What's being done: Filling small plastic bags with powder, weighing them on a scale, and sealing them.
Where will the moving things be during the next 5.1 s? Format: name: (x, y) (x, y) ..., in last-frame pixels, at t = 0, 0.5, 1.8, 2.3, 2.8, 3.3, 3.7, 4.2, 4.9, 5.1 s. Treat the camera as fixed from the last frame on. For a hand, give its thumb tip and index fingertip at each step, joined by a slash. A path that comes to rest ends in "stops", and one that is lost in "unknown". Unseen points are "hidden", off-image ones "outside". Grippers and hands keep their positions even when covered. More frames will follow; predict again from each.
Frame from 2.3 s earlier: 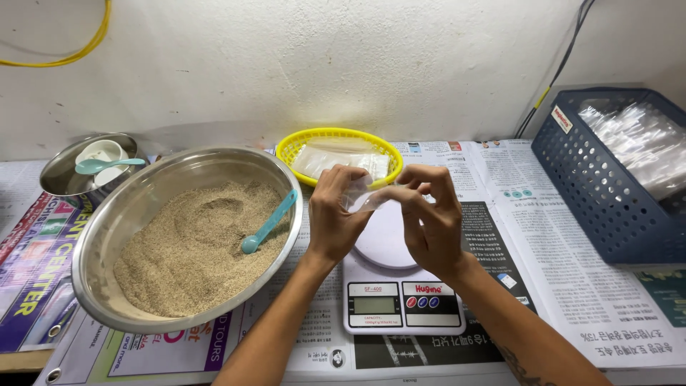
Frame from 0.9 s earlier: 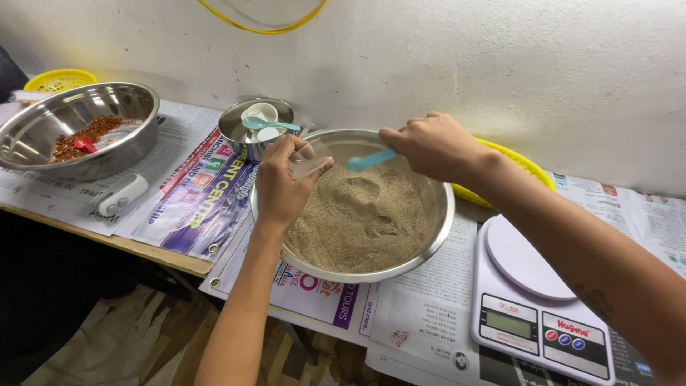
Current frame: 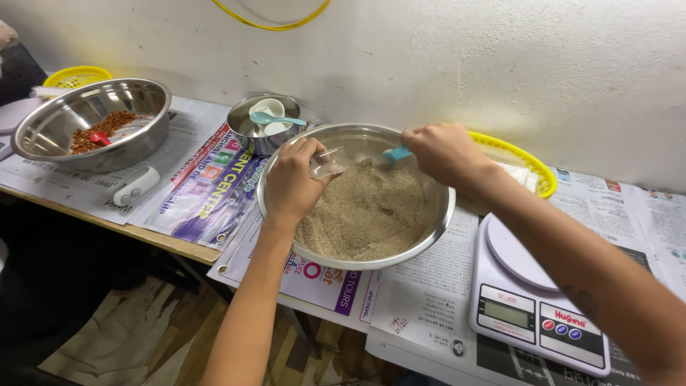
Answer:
blue plastic measuring scoop: (401, 153) (391, 167) (363, 215) (384, 161) (363, 180) (380, 161) (367, 165) (372, 142) (377, 134) (377, 159)
small clear plastic bag: (327, 164) (326, 161) (324, 161) (326, 162) (328, 164) (324, 167) (323, 165) (319, 160) (309, 161) (310, 160)
left hand: (343, 171)/(323, 162) (338, 169)/(321, 161) (333, 168)/(318, 160) (331, 172)/(321, 163) (332, 175)/(321, 164) (327, 177)/(318, 166) (324, 178)/(317, 168) (326, 177)/(313, 165) (329, 150)/(321, 161) (302, 132)/(325, 156)
right hand: (419, 144)/(410, 148) (414, 152)/(395, 156) (382, 207)/(364, 213) (399, 152)/(396, 152) (373, 174)/(369, 174) (392, 154)/(390, 152) (387, 152)/(380, 153) (403, 137)/(395, 135) (407, 136)/(396, 132) (391, 152)/(382, 145)

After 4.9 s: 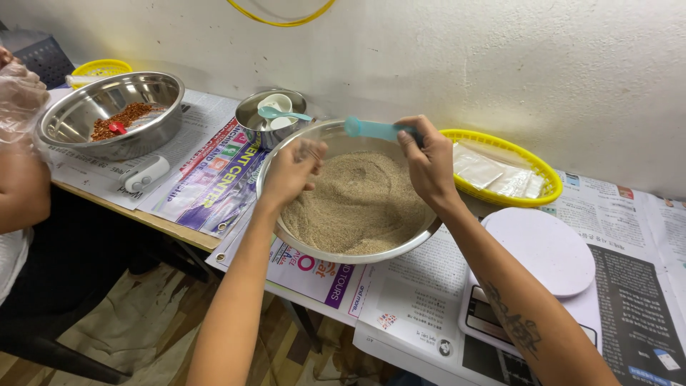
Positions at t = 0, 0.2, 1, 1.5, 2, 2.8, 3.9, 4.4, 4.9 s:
blue plastic measuring scoop: (376, 130) (376, 155) (377, 151) (373, 146) (373, 132) (372, 226) stops
small clear plastic bag: (309, 154) (308, 153) (325, 163) (331, 162) (327, 147) (324, 152) (542, 212) (532, 214) (546, 221)
left hand: (327, 144)/(321, 156) (299, 126)/(324, 150) (326, 179)/(319, 168) (328, 179)/(323, 168) (338, 155)/(327, 157) (323, 138)/(348, 147) (546, 227)/(541, 218) (539, 222)/(537, 215) (533, 232)/(541, 200)
right hand: (405, 132)/(394, 128) (389, 149)/(381, 141) (403, 140)/(391, 136) (405, 135)/(392, 131) (405, 128)/(394, 123) (390, 229)/(395, 214) (550, 225)/(564, 216) (546, 224)/(549, 217) (548, 222)/(549, 221)

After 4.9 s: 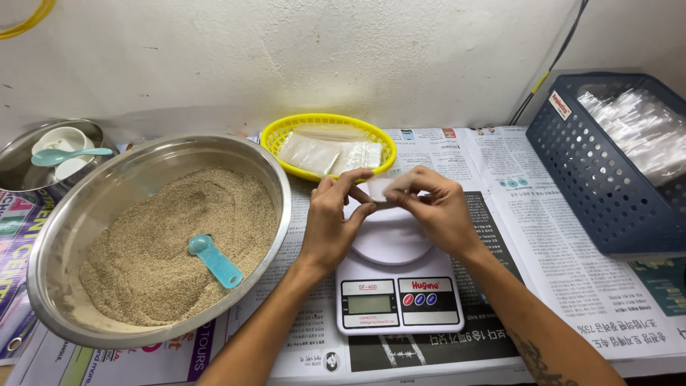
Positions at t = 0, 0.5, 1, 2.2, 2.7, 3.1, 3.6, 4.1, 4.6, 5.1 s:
small clear plastic bag: (383, 191) (393, 196) (392, 183) (381, 203) (390, 202) (390, 204) (386, 202) (372, 199) (376, 206) (380, 200)
left hand: (377, 205)/(372, 173) (391, 214)/(385, 213) (381, 199)/(375, 192) (378, 202)/(374, 198) (386, 209)/(375, 187) (386, 208)/(382, 202) (381, 205)/(366, 182) (385, 215)/(372, 187) stops
right hand: (384, 192)/(385, 190) (382, 200)/(385, 193) (405, 180)/(404, 177) (387, 206)/(389, 198) (375, 207)/(378, 200) (388, 194)/(389, 188) (386, 209)/(385, 195) (386, 204)/(389, 200) (385, 217)/(383, 206) (389, 202)/(387, 193)

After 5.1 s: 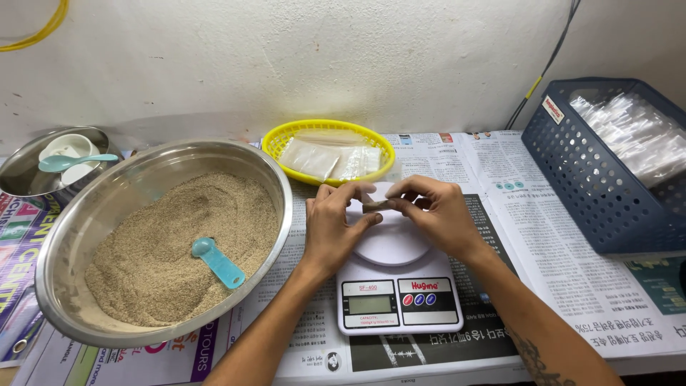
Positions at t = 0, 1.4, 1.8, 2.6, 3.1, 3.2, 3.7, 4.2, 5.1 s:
small clear plastic bag: (379, 200) (382, 206) (381, 206) (494, 169) (637, 181) (629, 185) (639, 174) (650, 169) hidden
left hand: (384, 217)/(373, 190) (375, 212)/(372, 209) (378, 214)/(371, 212) (409, 204)/(409, 180) (646, 148)/(641, 144) (613, 159)/(612, 157) (594, 189)/(583, 172) (568, 188)/(565, 171) (635, 148)/(648, 125)
right hand: (388, 202)/(386, 194) (381, 218)/(384, 212) (382, 217)/(384, 215) (499, 170)/(499, 167) (628, 172)/(633, 182) (620, 173)/(622, 183) (643, 165)/(643, 160) outside/(683, 140) outside

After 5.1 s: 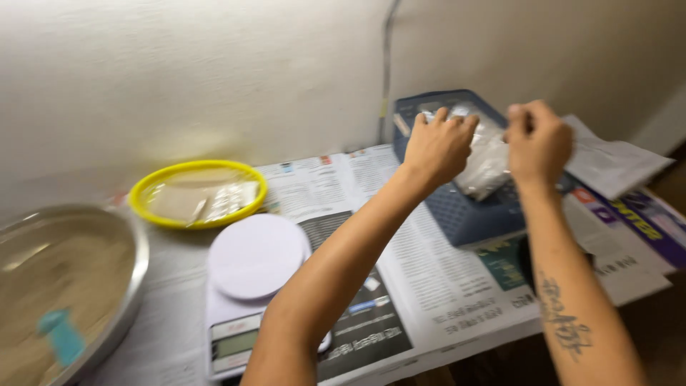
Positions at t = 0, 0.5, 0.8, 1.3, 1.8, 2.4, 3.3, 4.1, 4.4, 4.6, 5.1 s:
blue plastic measuring scoop: (62, 337) (62, 337) (62, 337) (62, 337) (62, 337) (62, 337) (51, 318) (31, 339) (42, 305) (45, 300) (91, 251)
small clear plastic bag: hidden hidden hidden (231, 182) outside outside outside outside outside outside outside
left hand: (466, 149)/(469, 129) (228, 244)/(206, 214) (203, 285)/(182, 251) (173, 344)/(175, 307) (30, 294)/outside outside outside outside outside outside outside
right hand: (515, 106)/(513, 117) (280, 181)/(273, 176) (175, 203)/(198, 180) (219, 162)/(220, 161) (27, 243)/outside (28, 288)/(28, 287) (82, 315)/(93, 307) (51, 309)/(62, 318) (50, 276)/(66, 285) (62, 274)/(68, 279) (100, 233)/(94, 227)

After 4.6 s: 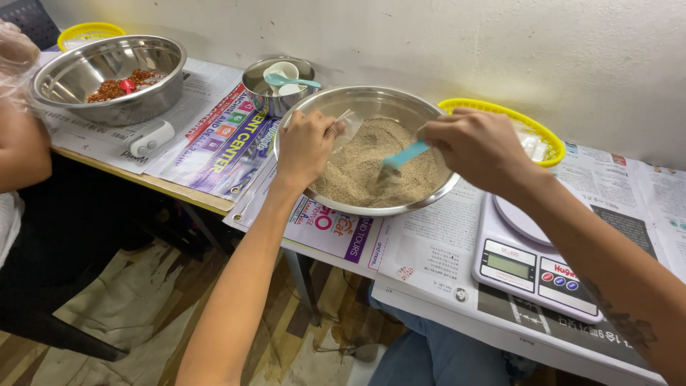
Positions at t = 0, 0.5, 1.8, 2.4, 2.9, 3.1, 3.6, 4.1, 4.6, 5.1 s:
blue plastic measuring scoop: (407, 154) (429, 138) (456, 131) (447, 105) (433, 119) (422, 124) (437, 104) (417, 184) stops
small clear plastic bag: (346, 128) (350, 135) (379, 118) (379, 135) (383, 139) (380, 140) (372, 132) (371, 122) (426, 127) (571, 175)
left hand: (343, 116)/(338, 137) (350, 127)/(343, 137) (391, 126)/(378, 132) (404, 149)/(388, 143) (408, 155)/(397, 147) (408, 153)/(398, 153) (398, 125)/(388, 143) (388, 112)/(396, 124) (440, 81)/(460, 81) (606, 163)/(611, 139)
right hand: (432, 142)/(430, 148) (449, 127)/(443, 120) (490, 127)/(482, 120) (489, 100)/(478, 93) (470, 111)/(459, 103) (454, 115)/(448, 106) (471, 97)/(462, 85) (413, 188)/(425, 175) (434, 137)/(433, 130) (576, 179)/(586, 170)

